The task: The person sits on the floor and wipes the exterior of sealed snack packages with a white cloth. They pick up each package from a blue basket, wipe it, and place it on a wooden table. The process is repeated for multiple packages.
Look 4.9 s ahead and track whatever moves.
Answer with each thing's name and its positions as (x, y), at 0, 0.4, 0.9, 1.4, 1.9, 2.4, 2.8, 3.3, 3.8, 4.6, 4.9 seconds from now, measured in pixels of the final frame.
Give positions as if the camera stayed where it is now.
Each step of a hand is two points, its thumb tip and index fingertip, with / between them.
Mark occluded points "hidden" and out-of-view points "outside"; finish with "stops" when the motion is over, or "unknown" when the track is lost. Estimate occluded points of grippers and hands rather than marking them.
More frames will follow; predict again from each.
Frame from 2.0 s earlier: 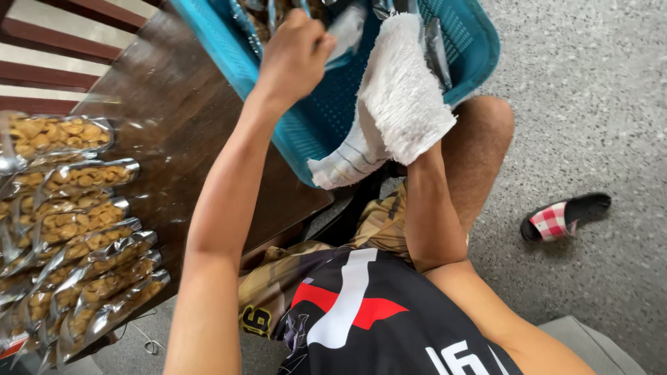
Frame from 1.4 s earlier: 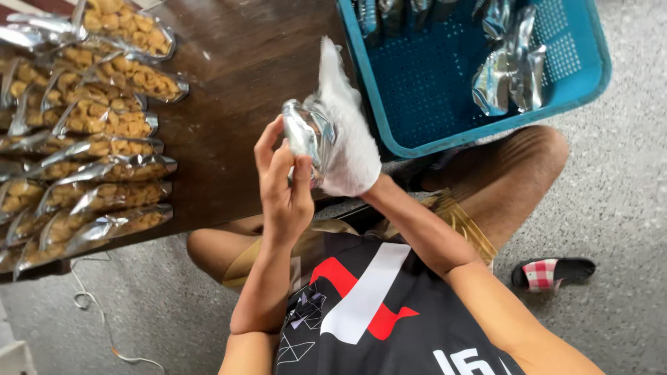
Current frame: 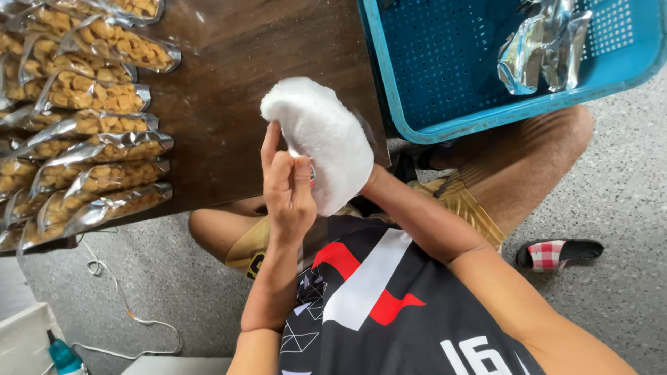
white cloth: (325, 141) (314, 139) (346, 146) (334, 176) (337, 179) (333, 139) (353, 144) (371, 154) (355, 148) stops
foil snack pouch: (300, 161) (282, 167) (260, 175) (220, 183) (206, 177) (282, 153) (302, 149) (309, 160) (298, 156) (303, 163) (303, 150)
left hand: (297, 157)/(303, 168) (284, 168)/(292, 179) (299, 202)/(218, 123) (234, 210)/(164, 142) (234, 214)/(160, 137) (316, 160)/(272, 124) (330, 163)/(289, 120) (305, 141)/(306, 131) (284, 129)/(276, 123) (293, 126)/(299, 126) (300, 119)/(300, 127)
right hand: (289, 150)/(288, 112) (294, 169)/(288, 137) (315, 170)/(308, 138) (288, 184)/(280, 167) (292, 185)/(284, 165) (306, 160)/(301, 144) (323, 153)/(324, 140) (339, 167)/(335, 157) (330, 154)/(327, 136) (338, 157)/(333, 136) (342, 157)/(336, 134)

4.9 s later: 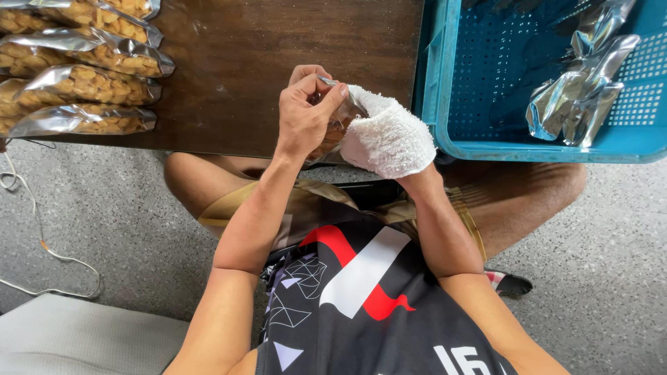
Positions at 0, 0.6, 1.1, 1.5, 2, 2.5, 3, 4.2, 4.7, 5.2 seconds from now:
white cloth: (388, 138) (394, 130) (386, 122) (383, 129) (379, 128) (401, 123) (363, 150) (652, 137) (541, 78) (372, 90)
foil snack pouch: (333, 123) (341, 112) (317, 117) (314, 122) (310, 126) (330, 108) outside outside stops
foil snack pouch: (551, 106) (551, 106) (551, 106) (551, 106) (551, 106) (551, 106) (551, 106) (538, 98) (593, 26) (349, 58)
left hand: (344, 89)/(340, 98) (363, 104)/(352, 102) (355, 104)/(350, 104) (354, 107)/(351, 106) (352, 108)/(351, 106) (333, 136)/(306, 88) (199, 8)/(137, 3) (510, 88)/(533, 72) (508, 73)/(523, 47) (343, 106)/(340, 119)
right hand: (369, 142)/(372, 116) (379, 130)/(382, 100) (370, 125)/(367, 100) (362, 127)/(362, 118) (361, 130)/(361, 117) (359, 129)/(368, 107) (371, 171)/(365, 145) (645, 104)/(661, 97) (465, 106)/(497, 59) (328, 129)/(338, 78)

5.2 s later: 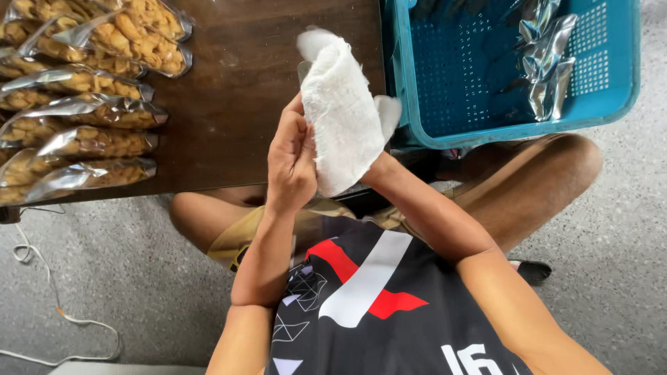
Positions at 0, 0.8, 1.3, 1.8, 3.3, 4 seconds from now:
white cloth: (342, 112) (366, 129) (358, 129) (363, 129) (364, 142) (356, 131)
foil snack pouch: (306, 89) (311, 129) (315, 143) (319, 141) (309, 141) (293, 147)
left hand: (314, 131)/(314, 142) (288, 161)/(278, 115) (333, 163)/(309, 131) (343, 158)/(315, 126) (330, 120)/(326, 122) (334, 130)/(323, 131)
right hand: (308, 153)/(309, 107) (328, 167)/(326, 119) (333, 158)/(332, 128) (349, 148)/(343, 136) (344, 158)/(335, 132) (345, 136)/(339, 124)

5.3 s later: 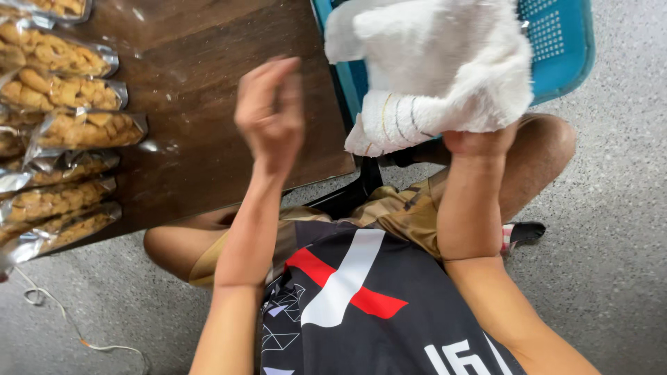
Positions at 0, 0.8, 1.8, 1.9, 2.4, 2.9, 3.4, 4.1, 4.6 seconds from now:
white cloth: (438, 73) (520, 61) (271, 136) (286, 137) (302, 118) (302, 167) (300, 152) (307, 148) (311, 146)
foil snack pouch: hidden hidden (230, 191) (221, 171) (232, 177) (230, 171) (240, 196) (253, 182) (246, 169)
left hand: (287, 89)/(286, 76) (474, 23)/(478, 19) (244, 172)/(249, 171) (235, 178)/(243, 178) (221, 194)/(240, 186) (278, 171)/(229, 145) (289, 170)/(255, 153) (272, 157)/(268, 150) (258, 153)/(255, 155)
right hand: (456, 66)/(469, 30) (506, 63)/(527, 38) (242, 186)/(230, 150) (244, 179)/(236, 144) (265, 163)/(258, 128) (274, 214)/(250, 161) (285, 176)/(269, 158) (285, 168)/(277, 158) (304, 162)/(297, 155)

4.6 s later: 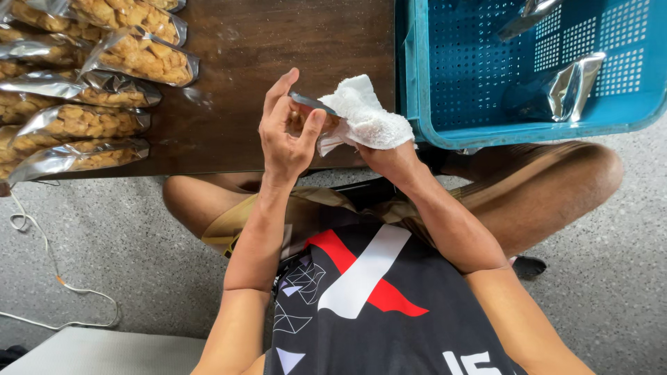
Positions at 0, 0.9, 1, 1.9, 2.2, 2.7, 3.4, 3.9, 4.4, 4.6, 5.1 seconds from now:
foil snack pouch: (311, 117) (308, 126) (307, 127) (300, 127) (314, 146) (313, 113) (325, 118) (321, 126) (323, 127) (323, 127) (289, 129)
left hand: (312, 109)/(307, 111) (335, 119)/(321, 121) (335, 120)/(321, 122) (325, 111)/(310, 107) (320, 118)/(324, 106) (300, 93)/(289, 89) (317, 96)/(314, 111) (343, 116)/(327, 120) (342, 124)/(322, 120) (341, 123)/(322, 122) (327, 114)/(321, 117)
right hand: (353, 132)/(348, 123) (351, 135)/(346, 121) (353, 134)/(348, 121) (351, 133)/(348, 120) (338, 133)/(335, 116) (349, 121)/(346, 105) (343, 144)/(335, 121) (360, 135)/(356, 125) (364, 135)/(360, 128) (364, 134)/(359, 127) (341, 120)/(339, 107)

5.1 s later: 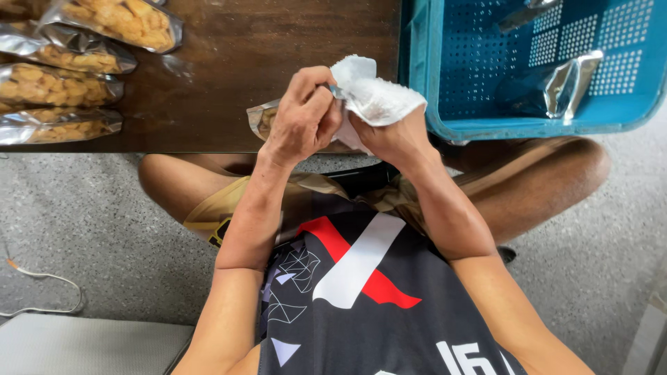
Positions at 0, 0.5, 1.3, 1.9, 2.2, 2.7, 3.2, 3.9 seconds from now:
white cloth: (373, 99) (364, 106) (554, 114) outside (639, 92) (460, 32) (379, 74) (381, 93)
foil snack pouch: (292, 115) (285, 101) (141, 46) stops
foil snack pouch: (568, 85) (568, 85) hidden hidden (580, 33) (424, 80) (347, 80) (288, 115)
left hand: (336, 102)/(329, 104) (261, 95)/(262, 98) (264, 56)/(276, 51) (553, 82)/(557, 80) (544, 46)/(546, 37) (388, 110)/(390, 111) (340, 113)/(349, 104) (276, 120)/(304, 52)
right hand: (350, 109)/(349, 96) (339, 124)/(341, 109) (493, 98)/(507, 72) (632, 102)/(653, 85) (608, 82)/(643, 57) (393, 83)/(419, 25) (339, 126)/(350, 68) (337, 146)/(342, 104)

